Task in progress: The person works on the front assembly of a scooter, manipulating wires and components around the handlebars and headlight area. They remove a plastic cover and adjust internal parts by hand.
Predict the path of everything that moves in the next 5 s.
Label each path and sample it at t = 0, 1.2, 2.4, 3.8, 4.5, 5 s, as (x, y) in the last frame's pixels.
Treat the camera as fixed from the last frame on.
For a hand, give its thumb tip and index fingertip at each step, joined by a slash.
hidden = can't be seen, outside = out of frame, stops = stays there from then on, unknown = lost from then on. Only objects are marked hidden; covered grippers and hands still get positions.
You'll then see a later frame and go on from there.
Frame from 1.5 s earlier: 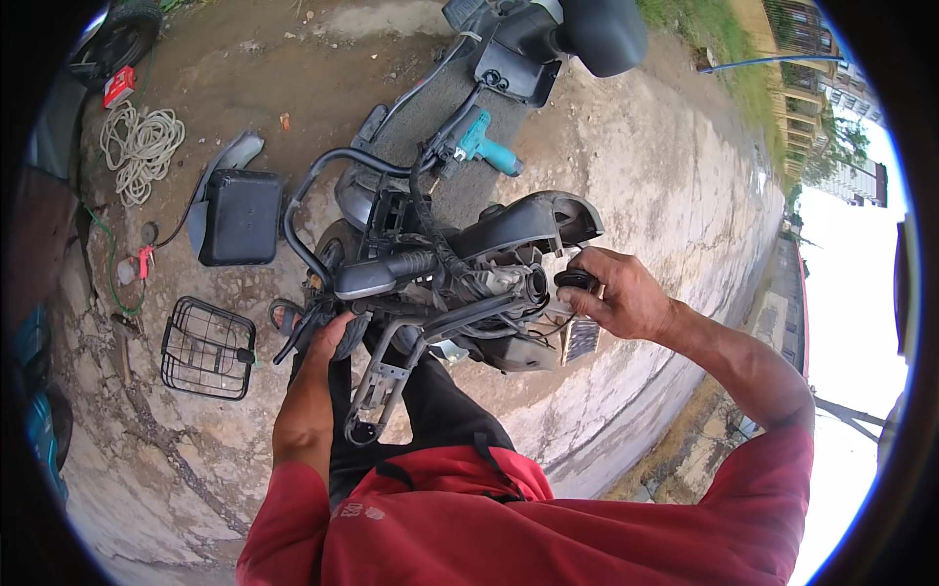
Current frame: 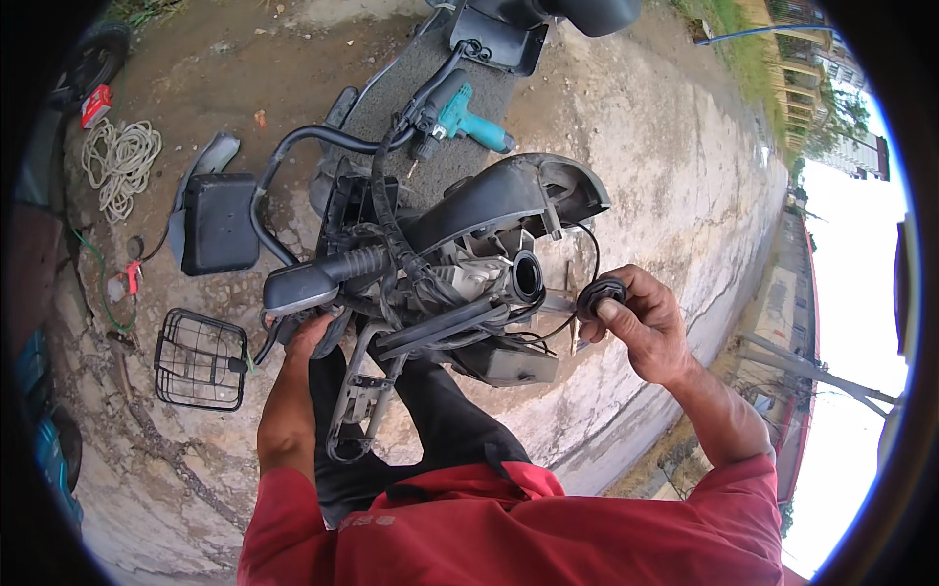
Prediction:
black steering bearing ring: (600, 299) (671, 391) (597, 565) (614, 132) (494, 56) (494, 56)
left hand: (332, 311)/(321, 310) (284, 480)/(282, 471) (337, 509)/(335, 499) (435, 495)/(426, 485) (493, 487)/(485, 484) (471, 490)/(462, 483)
right hand: (603, 305)/(592, 292) (676, 413)/(692, 412) (604, 580)/(602, 570) (618, 130)/(617, 143) (522, 84)/(516, 89) (606, 238)/(601, 238)

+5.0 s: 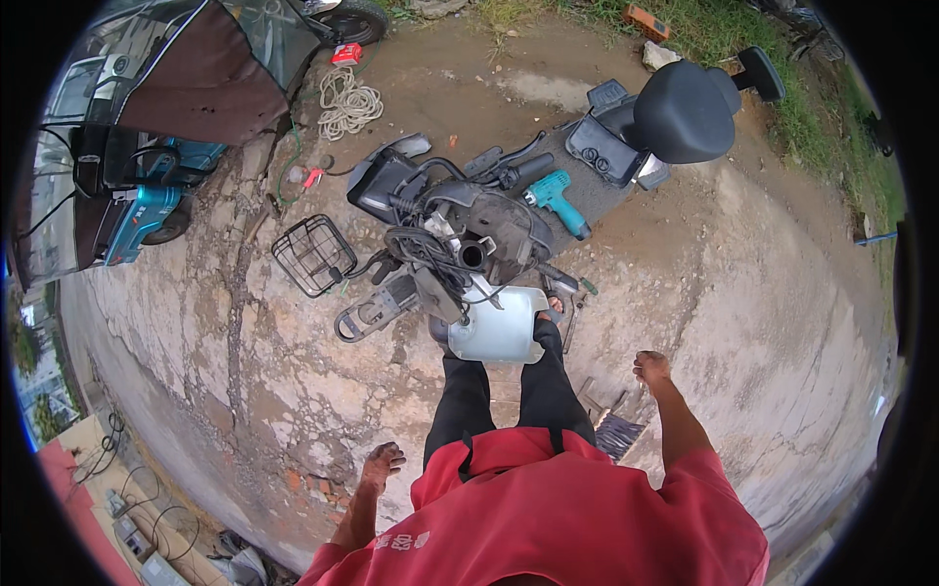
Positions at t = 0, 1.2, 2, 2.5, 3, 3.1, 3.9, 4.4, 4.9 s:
scooter front wheel and fork assembly: hidden hidden hidden (381, 311) (381, 311) (381, 311) (406, 291) (413, 285) (398, 289)
left hand: (392, 449)/(393, 446) (347, 442)/(352, 438) (292, 407)/(297, 404) (260, 367)/(265, 362) (340, 343)/(342, 325) (360, 332)/(359, 307) (395, 306)/(387, 278) (402, 304)/(398, 273) (402, 305)/(400, 273)
right hand: (636, 354)/(634, 354) (573, 433)/(570, 431) (534, 440)/(536, 435) (422, 446)/(426, 440) (411, 366)/(412, 361) (411, 345)/(414, 339) (413, 286)/(411, 278) stops

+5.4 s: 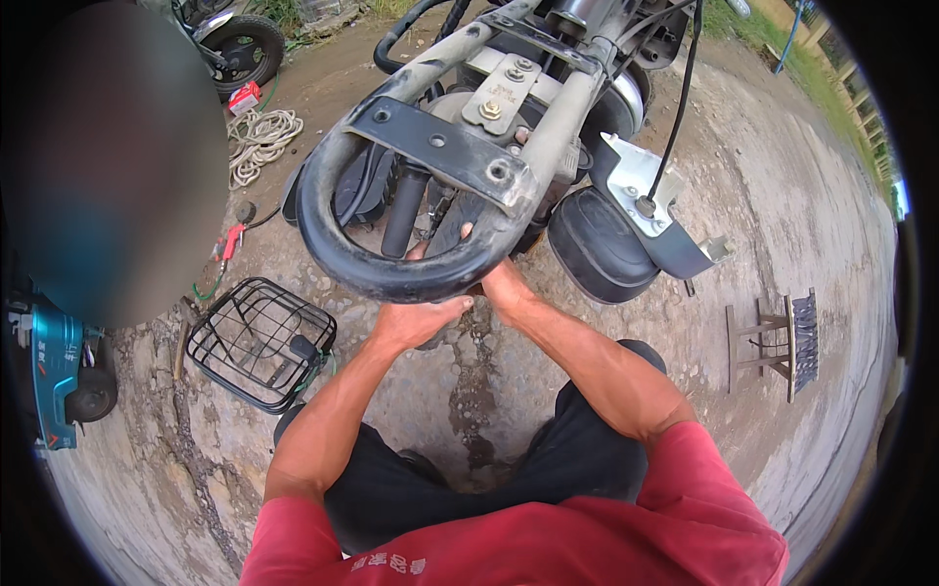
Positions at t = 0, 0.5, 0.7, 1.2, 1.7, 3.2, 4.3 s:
scooter front wheel and fork assembly: (459, 227) (469, 248) (469, 237) (476, 233) (473, 240) (468, 249) (453, 249)
left hand: (468, 305)/(431, 244) (454, 311)/(420, 252) (455, 309)/(419, 251) (456, 306)/(418, 250) (456, 301)/(421, 246) (407, 151)/(414, 152) (430, 155)/(429, 136)
right hand: (466, 229)/(449, 248) (490, 269)/(508, 268) (519, 247)/(535, 245) (537, 208)/(549, 181) (513, 174)/(512, 179) (501, 190)/(506, 188) (509, 182)/(505, 195)

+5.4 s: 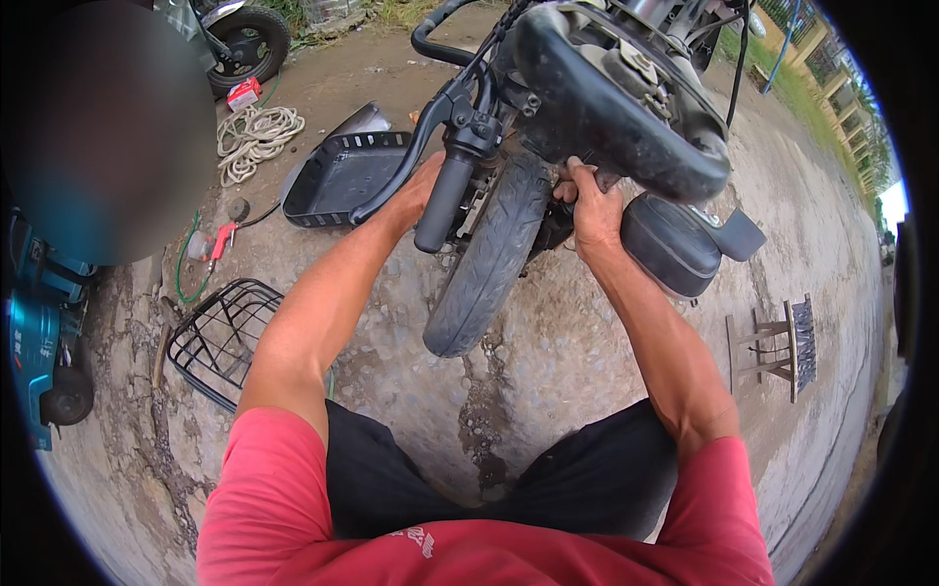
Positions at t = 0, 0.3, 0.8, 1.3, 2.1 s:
left hand: (477, 160)/(483, 157) (487, 159)/(486, 177) (488, 166)/(493, 164) (489, 163)/(494, 159) (446, 163)/(441, 170)
right hand: (571, 160)/(566, 176) (579, 159)/(575, 175) (584, 157)/(578, 175) stops

